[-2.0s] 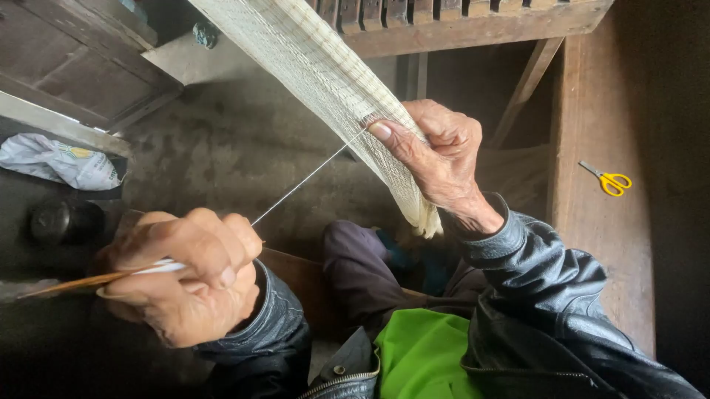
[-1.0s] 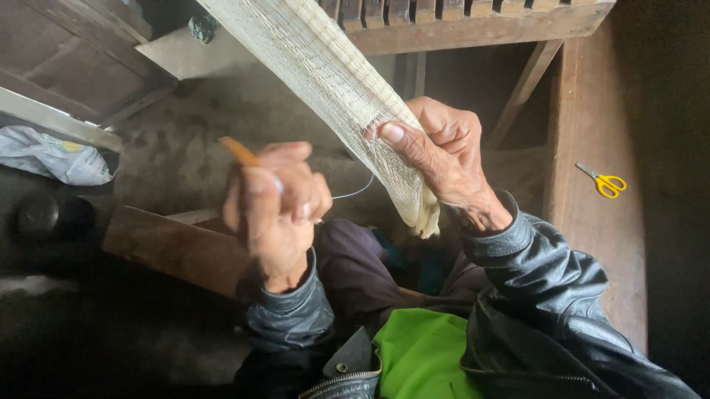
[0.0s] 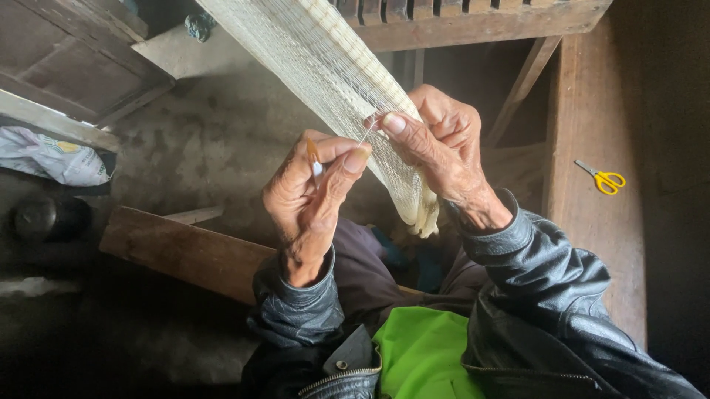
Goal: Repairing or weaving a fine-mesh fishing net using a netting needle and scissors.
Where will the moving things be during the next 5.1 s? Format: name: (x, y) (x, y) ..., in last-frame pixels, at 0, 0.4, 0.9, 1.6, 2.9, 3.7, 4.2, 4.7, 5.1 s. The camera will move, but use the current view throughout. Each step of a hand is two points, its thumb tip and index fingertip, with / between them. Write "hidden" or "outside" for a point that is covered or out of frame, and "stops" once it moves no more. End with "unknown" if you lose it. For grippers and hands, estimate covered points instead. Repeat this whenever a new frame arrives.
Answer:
cream fine-mesh fishing net: (347, 94) (350, 89) (339, 79) (299, 40) (315, 116) (319, 113) stops
netting needle wound with white thread: (317, 168) (335, 169) (329, 163) (308, 137) (270, 197) (237, 224) (217, 212) (264, 201) (298, 168)
left hand: (361, 152)/(363, 148) (382, 155)/(381, 147) (375, 152)/(373, 142) (350, 133)/(356, 121) (245, 169)/(294, 182) (203, 238)/(260, 197) (197, 236)/(230, 191) (252, 201)/(277, 137) (318, 164)/(304, 136)
right hand: (387, 116)/(381, 125) (399, 108)/(397, 120) (392, 101)/(389, 105) (365, 94)/(364, 101) (352, 131)/(348, 131) (364, 142)/(353, 139) stops

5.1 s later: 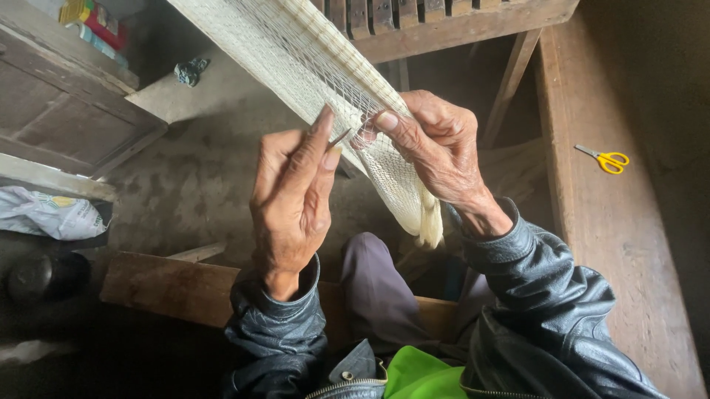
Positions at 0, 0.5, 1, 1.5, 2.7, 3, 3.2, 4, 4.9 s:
cream fine-mesh fishing net: (333, 94) (335, 92) (335, 94) (335, 94) (330, 88) (326, 87) (323, 86) (319, 86) (312, 118)
netting needle wound with white thread: (316, 158) (320, 157) (340, 167) (328, 163) (320, 165) (320, 164) (323, 155) (329, 131) (295, 62)
left hand: (335, 155)/(321, 121) (334, 151)/(325, 137) (356, 166)/(352, 146) (344, 155)/(342, 133) (344, 137)/(343, 123) (346, 136)/(328, 121) (349, 132)/(321, 117) (373, 102)/(362, 84) (282, 93)/(302, 114)
right hand: (383, 121)/(371, 122) (384, 120)/(370, 122) (383, 119)/(373, 118) (381, 118)/(368, 124) (380, 119)/(362, 113) (375, 125)/(361, 118) (373, 128)/(359, 120) (368, 134)/(358, 106) (353, 140)/(347, 119)

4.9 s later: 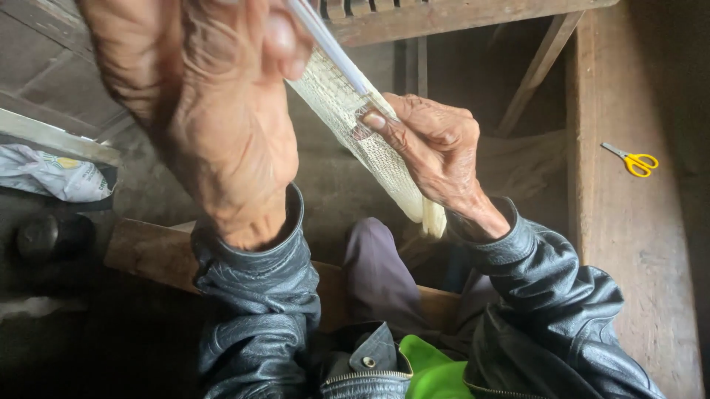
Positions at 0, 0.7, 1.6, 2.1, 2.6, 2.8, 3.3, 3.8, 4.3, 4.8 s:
cream fine-mesh fishing net: (333, 98) (342, 85) (345, 81) (343, 81) (342, 78) (347, 76) (350, 75) (352, 74) (348, 75) (355, 70)
netting needle wound with white thread: (316, 31) (266, 145) (308, 133) (287, 105) (298, 125) (291, 112) (264, 99) (323, 115) (341, 152) (345, 169)
left hand: (300, 67)/(319, 91) (217, 205)/(198, 213) (354, 102)/(376, 107) (346, 98)/(346, 103) (344, 125)/(339, 114) (371, 120)/(346, 99) (350, 91)/(318, 84) (389, 119)/(386, 105) (401, 146)/(397, 146) (381, 211)/(374, 211)
right hand: (376, 125)/(372, 101) (388, 116)/(382, 92) (394, 116)/(385, 88) (391, 113)/(381, 86) (391, 113)/(380, 91) (397, 111)/(385, 86) (402, 108)/(389, 85) (409, 113)/(395, 87) (395, 115)/(384, 89) (400, 109)/(388, 95)

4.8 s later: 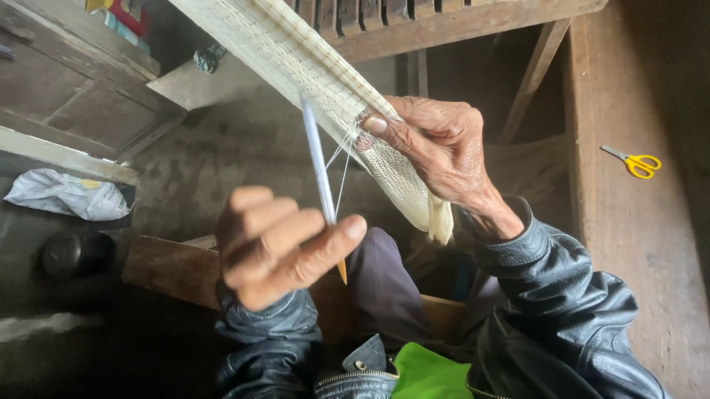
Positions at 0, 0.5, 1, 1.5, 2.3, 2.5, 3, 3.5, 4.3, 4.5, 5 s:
netting needle wound with white thread: (323, 186) (341, 251) (316, 173) (258, 220) (306, 192) (306, 184) (308, 182) (319, 186) (305, 177) (310, 175) (319, 186)
left hand: (360, 224)/(349, 225) (353, 300)/(345, 307) (228, 189)/(230, 162) (241, 300)/(253, 251) (343, 142)/(330, 133) (327, 147)/(337, 136) (328, 155)/(334, 152) (341, 158)/(346, 159) (334, 152)/(330, 147) (338, 153)/(338, 149) (348, 158)/(344, 149)

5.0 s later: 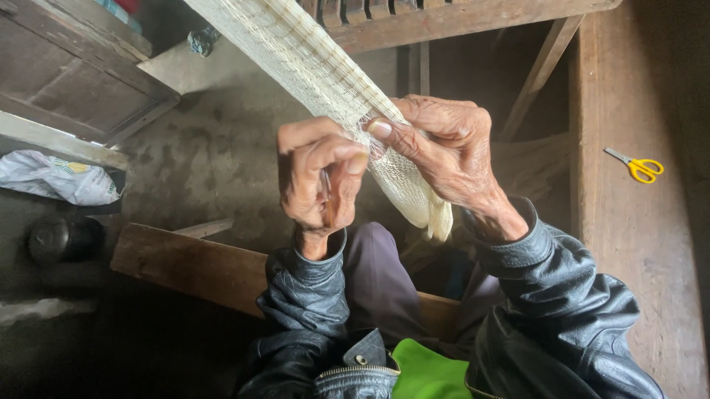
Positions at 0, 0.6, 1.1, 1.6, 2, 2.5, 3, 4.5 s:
cream fine-mesh fishing net: (334, 94) (331, 93) (333, 88) (331, 87) (324, 86) (324, 91) (324, 99) (324, 112)
netting needle wound with white thread: (325, 183) (305, 174) (304, 173) (303, 178) (303, 171) (302, 187) (292, 218) (292, 195)
left hand: (357, 155)/(353, 145) (330, 138)/(321, 142) (328, 138)/(317, 139) (327, 135)/(323, 136) (330, 125)/(326, 119) (328, 140)/(322, 118) (311, 165)/(307, 143) (323, 149)/(329, 141)
right hand: (376, 132)/(369, 111) (374, 131)/(366, 111) (379, 130)/(370, 113) (373, 128)/(367, 118) (364, 129)/(361, 119) (366, 128)/(361, 119) (363, 137)/(357, 129) (357, 150)/(350, 139)

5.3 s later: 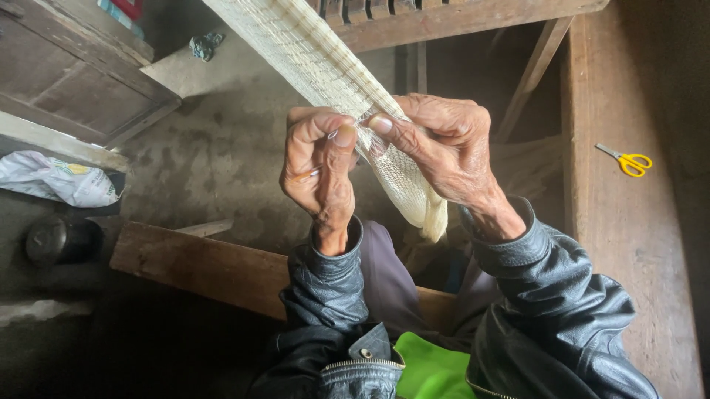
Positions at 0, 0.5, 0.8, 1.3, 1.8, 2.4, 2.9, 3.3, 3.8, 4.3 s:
netting needle wound with white thread: (314, 173) (305, 180) (312, 183) (311, 183) (313, 187) (333, 185) (329, 185) (326, 181) (332, 169) (329, 171)
left hand: (347, 130)/(345, 122) (326, 138)/(323, 120) (347, 133)/(342, 125) (347, 143)/(348, 131) (347, 151)/(348, 146) (371, 158)/(368, 153) (363, 158)/(367, 153) (360, 152)/(365, 147) (363, 146)/(368, 143) (354, 144)/(359, 144)
right hand: (369, 124)/(364, 115) (369, 125)/(363, 116) (368, 125)/(362, 114) (370, 124)/(366, 113) (367, 125)/(363, 116) (367, 130)/(365, 120) (364, 128)/(363, 120) (371, 120)/(370, 114) (382, 116)/(377, 108) (374, 124)/(375, 112)

